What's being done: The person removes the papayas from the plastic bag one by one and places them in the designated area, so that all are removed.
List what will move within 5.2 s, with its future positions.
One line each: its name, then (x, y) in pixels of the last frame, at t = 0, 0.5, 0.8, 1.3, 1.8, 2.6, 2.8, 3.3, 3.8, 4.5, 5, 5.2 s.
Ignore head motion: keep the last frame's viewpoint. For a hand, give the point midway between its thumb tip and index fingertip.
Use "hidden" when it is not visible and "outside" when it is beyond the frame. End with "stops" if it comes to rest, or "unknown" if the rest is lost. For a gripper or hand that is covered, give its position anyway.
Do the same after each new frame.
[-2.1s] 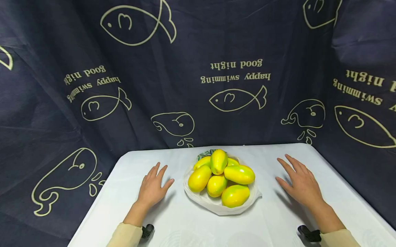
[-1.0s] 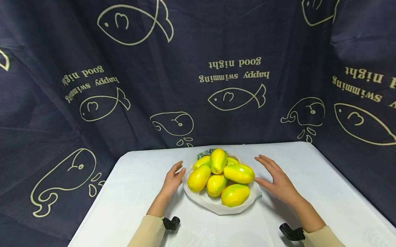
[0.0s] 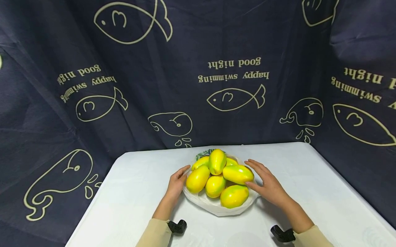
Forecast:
yellow-green papaya: (238, 174) (238, 174) (239, 175) (240, 174) (250, 170) (267, 165) (269, 164) (273, 163) stops
right hand: (246, 173) (243, 175) (243, 175) (245, 175) (255, 171) (272, 167) (275, 166) (278, 166) (279, 166) stops

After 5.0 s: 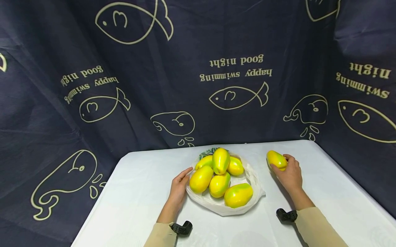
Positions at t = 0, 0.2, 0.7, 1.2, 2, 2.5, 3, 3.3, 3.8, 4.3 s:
right hand: (282, 162) (281, 162) (282, 156) (266, 153) (241, 155) (231, 158) (226, 159) (224, 159) stops

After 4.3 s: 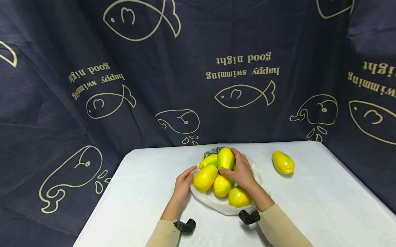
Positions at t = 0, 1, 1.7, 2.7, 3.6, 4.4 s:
yellow-green papaya: (226, 160) (234, 156) (251, 157) (279, 156) (304, 160) (306, 166)
right hand: (227, 159) (235, 155) (252, 157) (282, 158) (308, 158) (310, 163)

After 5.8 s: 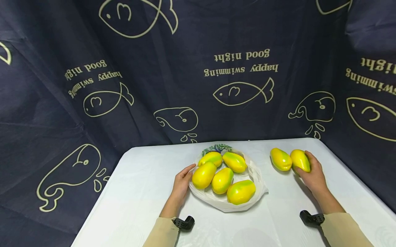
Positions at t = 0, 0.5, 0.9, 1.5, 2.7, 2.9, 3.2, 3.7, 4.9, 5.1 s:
right hand: (305, 159) (305, 156) (296, 153) (272, 160) (247, 180) (246, 181) (244, 185) (244, 189) (245, 186) (247, 183)

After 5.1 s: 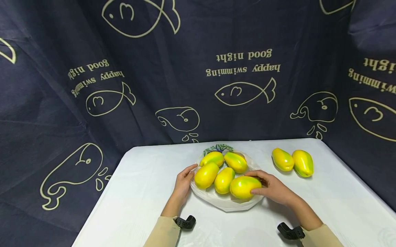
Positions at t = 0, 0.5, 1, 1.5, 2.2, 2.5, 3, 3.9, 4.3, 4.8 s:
yellow-green papaya: (246, 188) (254, 177) (271, 165) (290, 159) (309, 158) (312, 159) (320, 158) (330, 165) (329, 169) (325, 170)
right hand: (249, 183) (258, 174) (277, 164) (297, 158) (317, 156) (322, 158) (332, 161) (342, 168) (340, 170) (335, 172)

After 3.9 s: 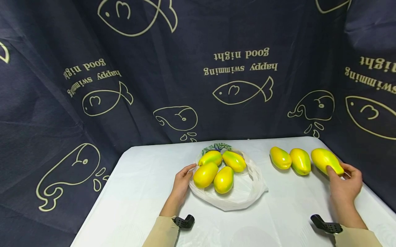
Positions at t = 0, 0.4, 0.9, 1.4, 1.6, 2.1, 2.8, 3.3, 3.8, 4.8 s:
right hand: (339, 166) (337, 168) (332, 170) (332, 170) (332, 169) (334, 167) (323, 160) (304, 157) (287, 159) (254, 173)

